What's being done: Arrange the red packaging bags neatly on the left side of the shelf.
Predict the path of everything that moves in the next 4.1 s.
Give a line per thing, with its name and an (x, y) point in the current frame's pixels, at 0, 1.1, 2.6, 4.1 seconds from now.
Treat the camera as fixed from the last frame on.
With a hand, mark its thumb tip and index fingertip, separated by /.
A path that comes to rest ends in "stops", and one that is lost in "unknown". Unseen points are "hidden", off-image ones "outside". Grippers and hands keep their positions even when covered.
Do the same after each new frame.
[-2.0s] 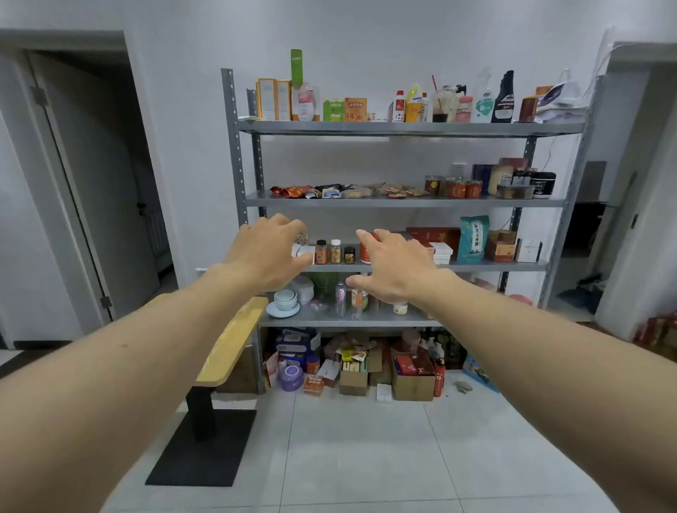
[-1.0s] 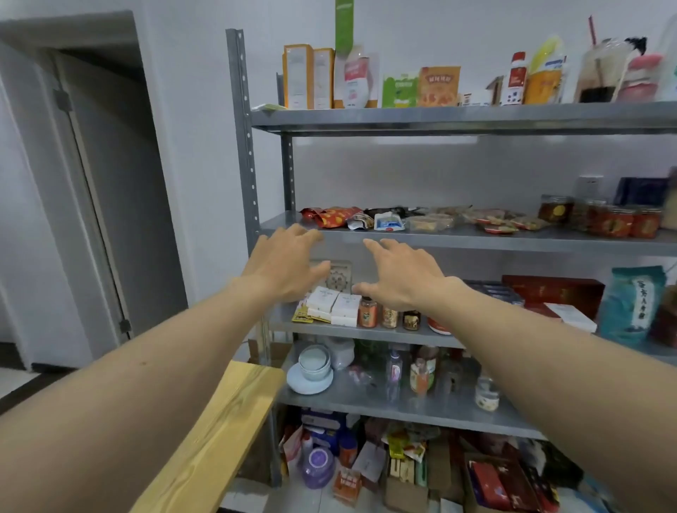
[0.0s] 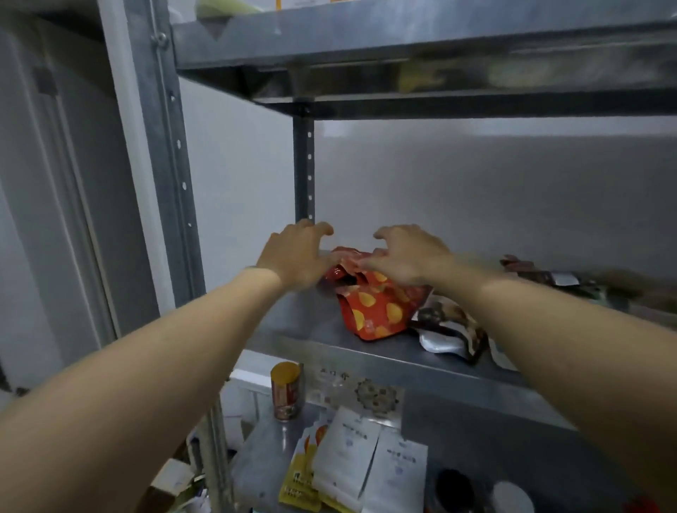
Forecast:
red chestnut pouch: (343, 263) (348, 258) (344, 225) (341, 223)
left hand: (343, 249)/(329, 229) (348, 263)/(337, 245) (341, 245)/(329, 227) (393, 263)/(380, 264)
right hand: (353, 255)/(374, 229) (358, 258)/(377, 253) (339, 230)/(349, 218) (399, 265)/(421, 263)

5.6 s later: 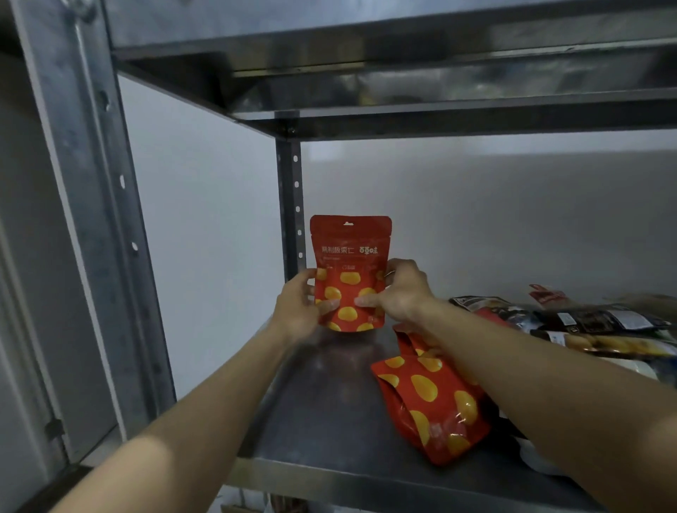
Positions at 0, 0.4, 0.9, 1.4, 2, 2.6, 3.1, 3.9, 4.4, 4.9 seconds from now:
red chestnut pouch: (350, 273) (348, 281) (348, 279) (348, 277) (348, 228) stops
red chestnut pouch: (433, 402) (433, 402) (433, 402) (433, 402) (427, 393) (403, 383) (378, 349) (346, 302) (343, 295) (342, 296)
left hand: (340, 296)/(327, 272) (338, 294)/(325, 275) (335, 293)/(323, 273) (334, 294)/(312, 274) (430, 348)/(397, 341) (392, 398)/(349, 359) (363, 371)/(318, 343) (353, 338)/(317, 307) (349, 326)/(317, 298) (348, 330)/(314, 302)
right hand: (349, 296)/(373, 271) (348, 298)/(369, 273) (347, 296)/(368, 273) (355, 300)/(385, 268) (417, 368)/(425, 342) (480, 395)/(485, 386) (408, 375)/(416, 361) (374, 318)/(380, 305) (367, 308)/(376, 297) (366, 309)/(376, 298)

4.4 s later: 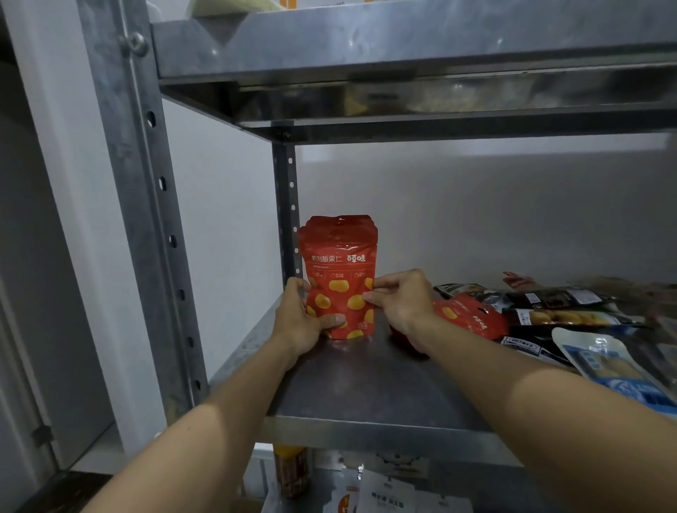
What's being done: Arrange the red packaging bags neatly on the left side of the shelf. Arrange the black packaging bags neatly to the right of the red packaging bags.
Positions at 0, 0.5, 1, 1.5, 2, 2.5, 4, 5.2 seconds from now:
red chestnut pouch: (340, 282) (340, 283) (357, 254) stops
red chestnut pouch: (468, 317) (468, 317) (468, 317) (474, 327) (476, 325) (472, 280) (337, 309) (337, 306)
left hand: (346, 308)/(317, 286) (346, 312)/(315, 289) (412, 321)/(399, 275) (451, 347)/(430, 311) (466, 339)/(438, 315) (473, 313)/(412, 272) (337, 333)/(333, 297) (331, 352)/(291, 298)
right hand: (361, 293)/(369, 283) (361, 293)/(369, 284) (416, 320)/(436, 258) (461, 357)/(462, 305) (467, 352)/(487, 337) (457, 300)/(462, 286) (349, 359)/(350, 302) (384, 365)/(399, 312)

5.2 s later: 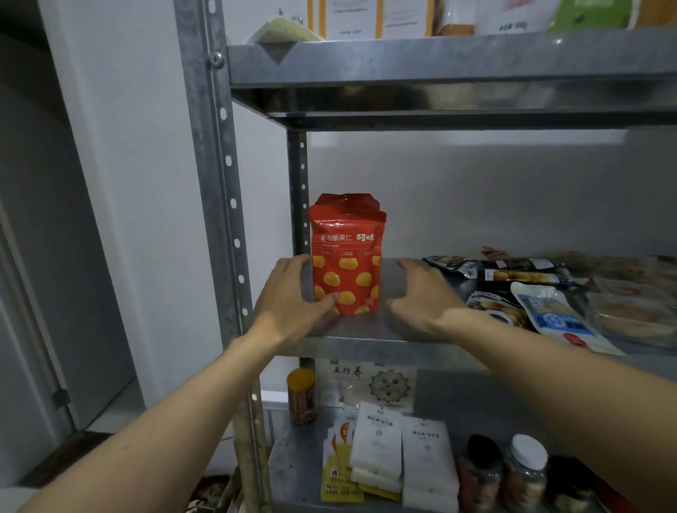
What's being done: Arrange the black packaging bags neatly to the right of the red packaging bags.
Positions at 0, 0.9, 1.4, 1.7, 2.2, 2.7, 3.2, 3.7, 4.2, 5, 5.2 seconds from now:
black chestnut pouch: (452, 265) (452, 265) (452, 265) (452, 265) (452, 248) (432, 238) (428, 245) (435, 236) (436, 205) stops
black chestnut pouch: (520, 277) (520, 277) (520, 277) (520, 277) (520, 277) (520, 277) (520, 277) (520, 277) (505, 276) (539, 236) (538, 231)
left hand: (343, 288)/(312, 252) (483, 303)/(467, 253) (455, 266)/(442, 234) (452, 254)/(431, 247) (451, 259)/(433, 239) (422, 254)/(414, 240) (421, 259)/(412, 248) (435, 250)/(423, 242) (491, 280)/(476, 273) (493, 254)/(479, 244) (498, 258)/(482, 248)
right hand: (382, 297)/(393, 264) (502, 309)/(506, 267) (467, 262)/(476, 235) (458, 245)/(470, 242) (456, 254)/(465, 244) (434, 258)/(443, 245) (425, 266)/(433, 253) (464, 251)/(473, 237) (496, 271)/(512, 279) (542, 231)/(552, 253) (526, 235)/(527, 237)

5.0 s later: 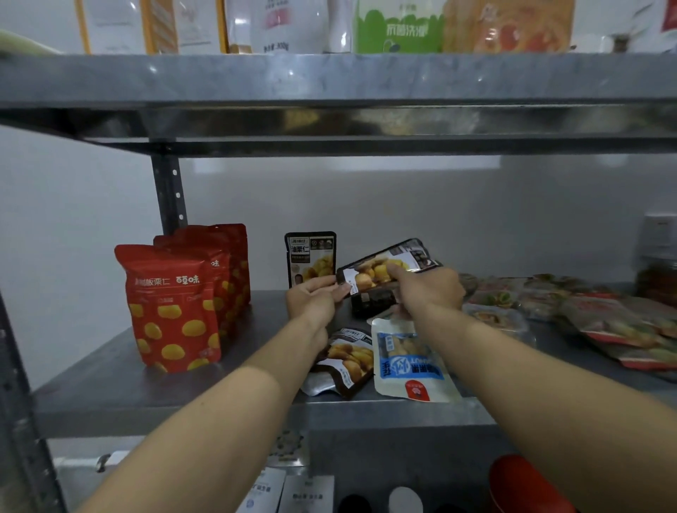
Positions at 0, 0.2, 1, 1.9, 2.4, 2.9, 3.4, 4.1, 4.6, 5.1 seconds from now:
black chestnut pouch: (385, 269) (380, 264) (310, 278) (307, 277) (310, 279) (312, 279) (314, 277) (316, 250) stops
black chestnut pouch: (344, 362) (344, 362) (344, 362) (344, 362) (344, 362) (344, 362) (344, 362) (338, 366) (308, 326) (305, 294)
left hand: (350, 288)/(339, 277) (352, 292)/(336, 282) (305, 310)/(300, 293) (300, 305)/(296, 291) (301, 307)/(298, 292) (303, 308)/(299, 294) (302, 307)/(296, 294) (347, 355)/(320, 337) (308, 346)/(283, 325) (305, 323)/(287, 301)
right hand: (393, 262)/(407, 284) (379, 267)/(384, 268) (318, 280)/(320, 275) (311, 291)/(318, 273) (317, 294)/(323, 283) (318, 302)/(321, 291) (320, 303)/(324, 291) (337, 335)/(350, 340) (322, 330)/(335, 343) (315, 322)/(322, 307)

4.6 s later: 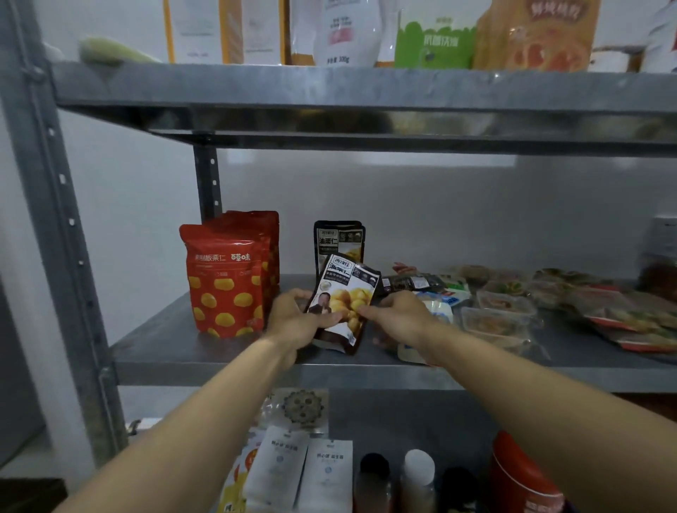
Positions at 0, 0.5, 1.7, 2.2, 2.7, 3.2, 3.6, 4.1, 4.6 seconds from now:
black chestnut pouch: (342, 303) (336, 275) (341, 273) (333, 266) stops
black chestnut pouch: (413, 283) (413, 283) (413, 283) (413, 283) (413, 283) (425, 279) (417, 278) (423, 252) (447, 234)
left hand: (343, 319)/(319, 300) (337, 300)/(321, 281) (340, 300)/(327, 279) (356, 299)/(344, 273) (446, 294)/(432, 260) (425, 286)/(411, 263) (434, 283)/(405, 268) (427, 273)/(400, 244) (450, 247)/(434, 231)
right hand: (356, 305)/(367, 316) (345, 300)/(351, 287) (350, 295)/(357, 281) (374, 314)/(390, 272) (449, 296)/(455, 265) (441, 275)/(443, 262) (433, 276)/(442, 263) (449, 248)/(446, 237) (452, 238)/(451, 231)

